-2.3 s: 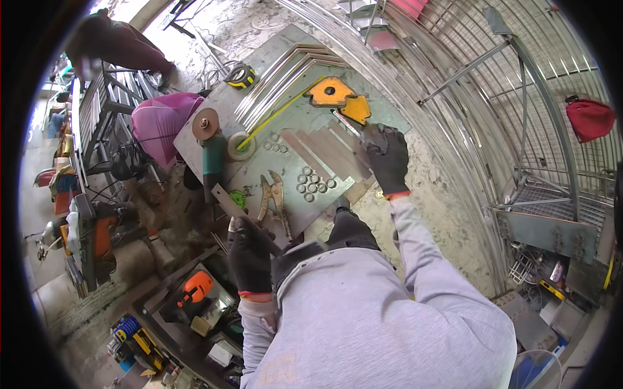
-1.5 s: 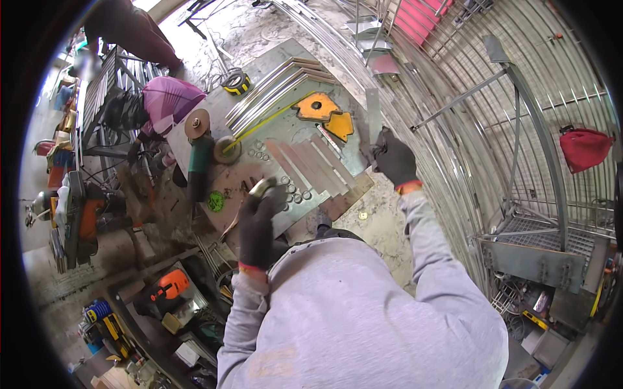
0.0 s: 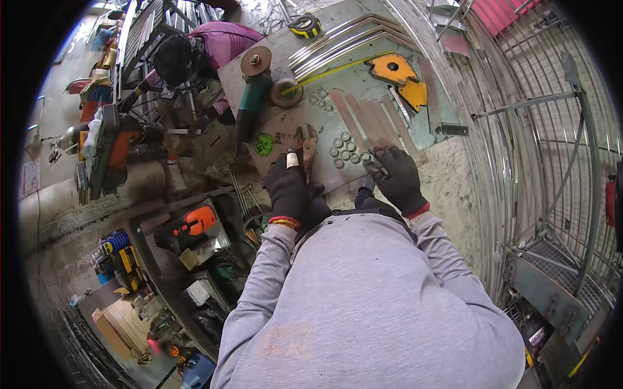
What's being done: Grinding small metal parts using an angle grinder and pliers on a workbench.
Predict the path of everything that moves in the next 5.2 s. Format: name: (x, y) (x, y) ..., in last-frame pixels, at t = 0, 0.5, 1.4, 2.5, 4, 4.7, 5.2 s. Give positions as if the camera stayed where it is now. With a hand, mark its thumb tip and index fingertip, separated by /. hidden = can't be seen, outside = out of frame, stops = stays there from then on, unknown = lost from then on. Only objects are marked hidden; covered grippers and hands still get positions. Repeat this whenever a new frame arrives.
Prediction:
locking pliers: (308, 152) (304, 153) (264, 195) (275, 184) (287, 166) (282, 161) (278, 156)
left hand: (319, 187)/(292, 151) (312, 180)/(292, 149) (286, 187)/(293, 177) (289, 177)/(301, 172) (302, 171)/(301, 190) (324, 151)/(331, 134) (324, 146)/(319, 135)
right hand: (372, 169)/(375, 150) (369, 163)/(369, 149) (374, 157)/(373, 140) (385, 157)/(384, 143) (362, 157)/(357, 127) (356, 157)/(352, 131) (355, 155)/(353, 129)

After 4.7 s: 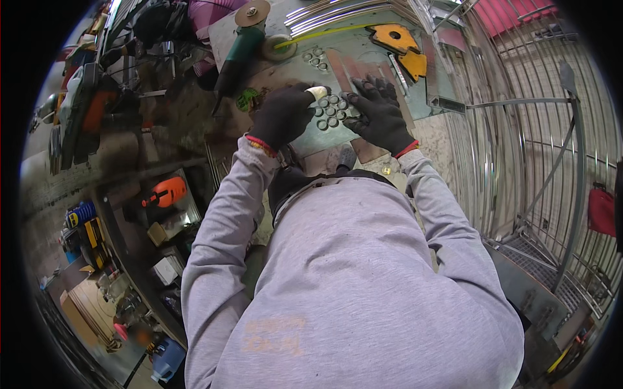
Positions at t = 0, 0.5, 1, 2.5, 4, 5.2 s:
bunch of small metal rings: (323, 105) (323, 105) (331, 101) (334, 101) (331, 97) (366, 53)
left hand: (313, 110)/(322, 93) (312, 107)/(308, 96) (326, 111)/(317, 109) (321, 106)/(317, 109) (320, 106)/(311, 85) (370, 53)/(354, 48)

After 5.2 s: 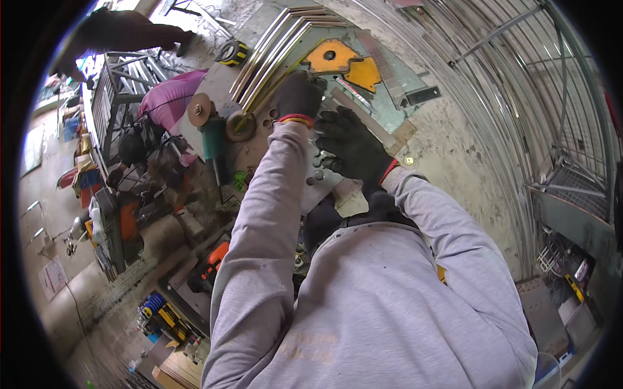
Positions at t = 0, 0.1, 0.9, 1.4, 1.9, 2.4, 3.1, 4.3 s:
left hand: (324, 81)/(308, 82) (318, 80)/(305, 82) (324, 90)/(311, 85) (302, 163)/(295, 149) (301, 162)/(297, 140) (299, 162)/(298, 151) (314, 180)/(304, 152) (314, 175)/(300, 150)
right hand: (328, 161)/(317, 144) (329, 160)/(318, 144) (328, 159)/(317, 142) (329, 160)/(320, 143) (334, 153)/(324, 136) (331, 154)/(325, 142) (336, 172)/(316, 143) (336, 156)/(331, 146)

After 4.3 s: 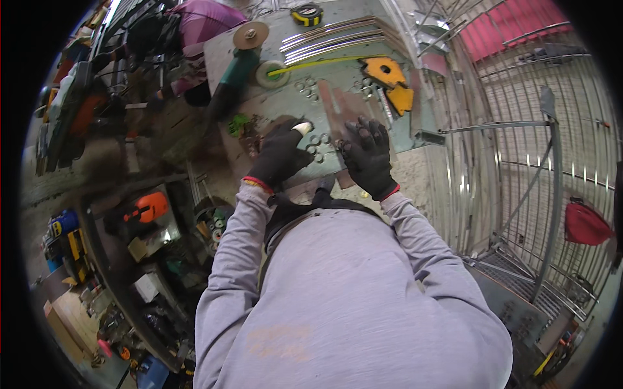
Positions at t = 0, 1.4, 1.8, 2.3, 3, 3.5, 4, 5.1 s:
locking pliers: (253, 139) (253, 139) (261, 146) (264, 167) (218, 172) (284, 165) (300, 157) (304, 161)
small steel ring: (340, 145) (339, 150) (340, 140) (350, 152) (349, 131) (297, 91) (299, 93) (301, 109)
left hand: (308, 156)/(309, 127) (286, 175)/(251, 160) (271, 174)/(246, 156) (251, 181)/(283, 155) (269, 216)/(276, 195) (314, 204)/(325, 178) (318, 206)/(335, 181) (322, 203)/(334, 183)
right hand: (343, 148)/(342, 138) (345, 149)/(343, 125) (339, 147)/(334, 127) (354, 159)/(347, 135) (354, 146)/(343, 115) (307, 108)/(286, 80) (308, 103)/(287, 76) (317, 106)/(295, 95)

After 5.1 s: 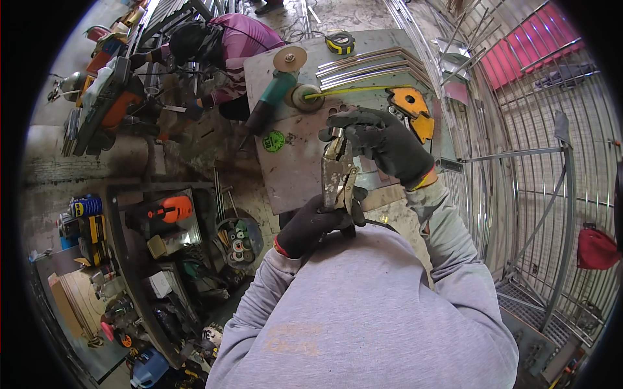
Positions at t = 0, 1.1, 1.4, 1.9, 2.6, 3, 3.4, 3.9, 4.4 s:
locking pliers: (338, 177) (332, 180) (330, 178) (327, 175) (339, 169) (357, 152) (342, 164) stops
small steel ring: (336, 132) (323, 140) (321, 137) (320, 134) hidden hidden hidden (347, 112) (349, 114)
left hand: (348, 217)/(359, 201) (347, 214)/(361, 200) (345, 206)/(361, 203) (348, 201)/(355, 205) (335, 207)/(342, 185) (323, 204)/(339, 203) (333, 201)/(353, 191) (355, 197)/(374, 201) (354, 201)/(361, 205)
right hand: (350, 131)/(331, 119) (332, 140)/(319, 133) (331, 135)/(320, 128) (330, 142)/(312, 126) (347, 119)/(327, 114) (385, 97)/(367, 87) (368, 104)/(341, 100) (382, 101)/(333, 98) (370, 108)/(334, 107)

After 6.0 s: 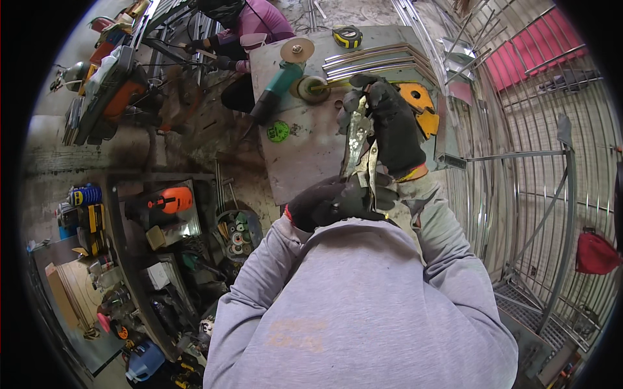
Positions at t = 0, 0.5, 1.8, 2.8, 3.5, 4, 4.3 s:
locking pliers: (359, 146) (367, 139) (301, 176) (329, 173) (321, 173) (324, 172) (314, 173)
small steel ring: hidden (369, 90) hidden (377, 177) (370, 176) stops
left hand: (339, 206)/(349, 184) (369, 185)/(387, 188) (259, 216)/(263, 208) (335, 152)/(354, 139) (340, 159)/(348, 150) (285, 114)/(267, 88) (278, 107)/(270, 97)
right hand: (383, 86)/(357, 83) (408, 80)/(357, 79) (311, 187)/(298, 166) (356, 196)/(377, 180) (356, 186)/(364, 175) (311, 182)/(318, 162) (309, 178)/(320, 157)

